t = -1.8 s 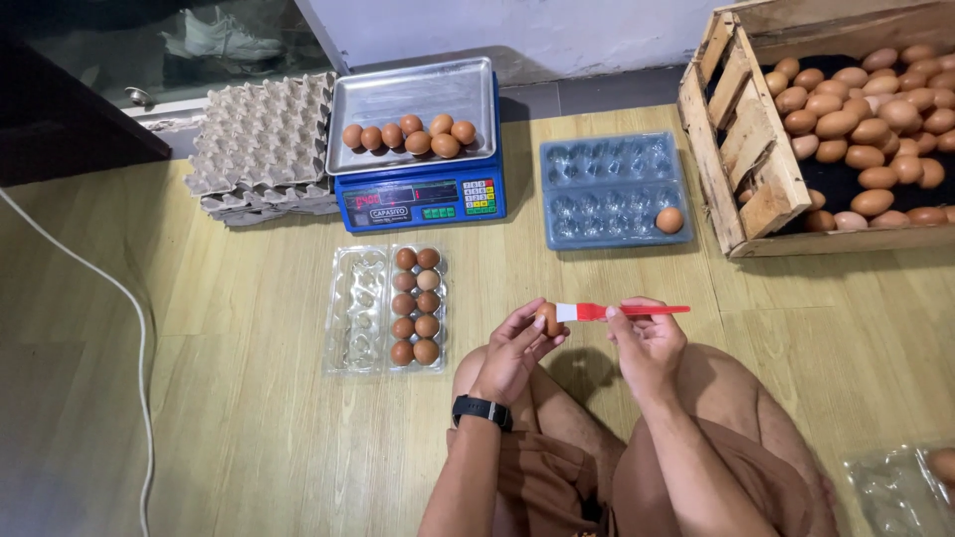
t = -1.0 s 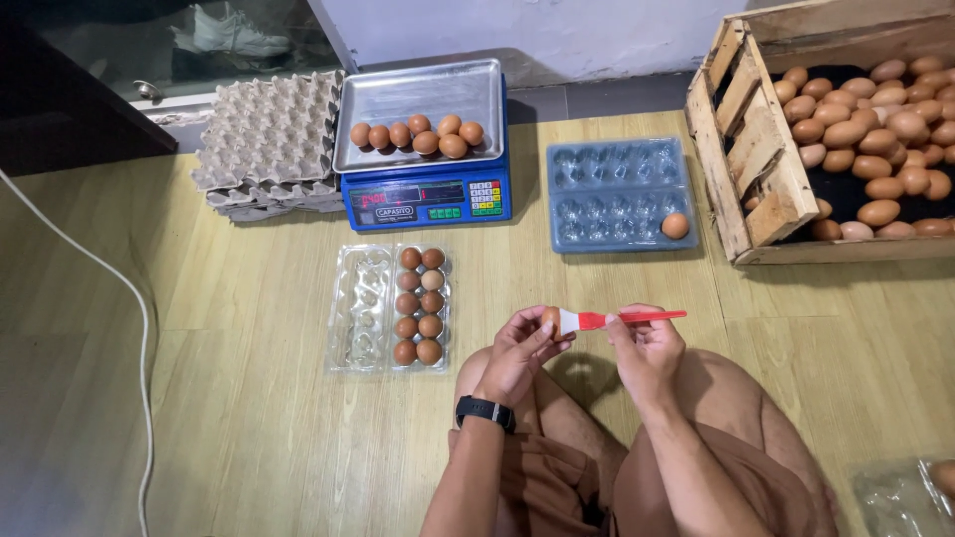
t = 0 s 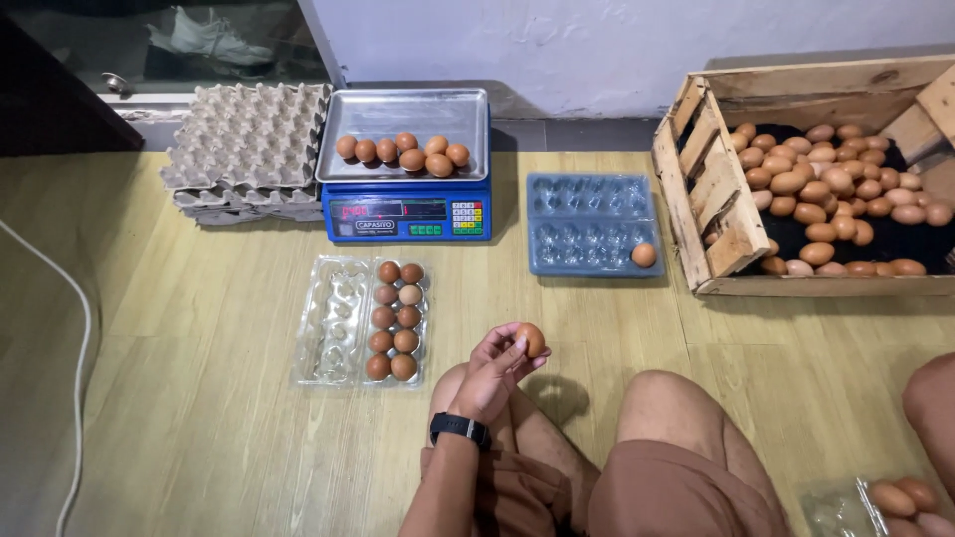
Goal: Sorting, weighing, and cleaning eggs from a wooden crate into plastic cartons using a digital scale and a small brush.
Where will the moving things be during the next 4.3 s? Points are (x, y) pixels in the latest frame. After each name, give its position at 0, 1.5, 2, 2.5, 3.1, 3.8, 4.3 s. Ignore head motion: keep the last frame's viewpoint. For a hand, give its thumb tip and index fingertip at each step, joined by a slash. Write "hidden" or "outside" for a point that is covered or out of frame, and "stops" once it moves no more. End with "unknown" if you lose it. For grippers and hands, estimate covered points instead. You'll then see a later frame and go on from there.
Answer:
small red brush with white bristles: hidden (586, 336) (592, 336) (624, 329) (614, 332) (596, 333) (594, 337)

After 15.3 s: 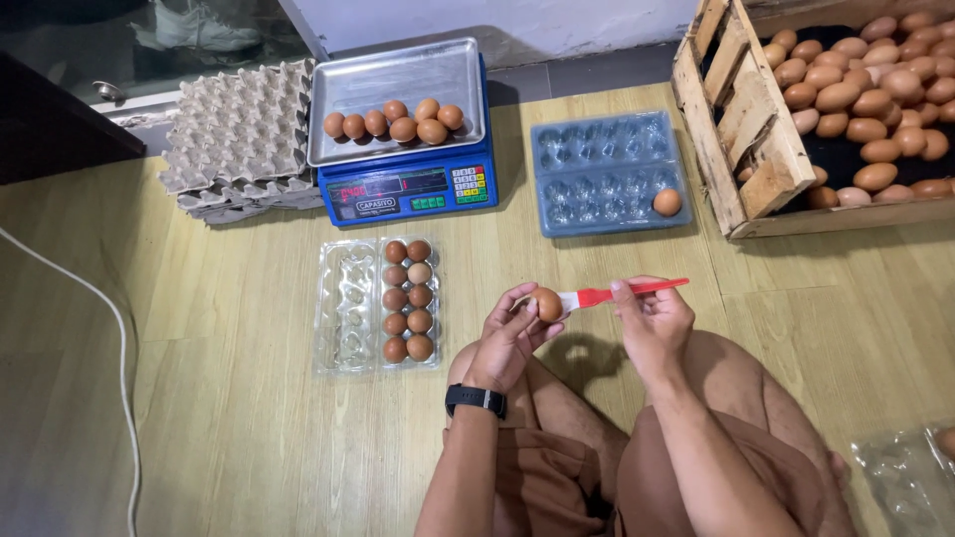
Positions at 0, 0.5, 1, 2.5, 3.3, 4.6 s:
right hand: (615, 286)/(623, 284) (606, 294)/(615, 292) (616, 288)/(625, 285) (635, 279)/(642, 278) (610, 286)/(618, 284) (617, 285)/(624, 283)

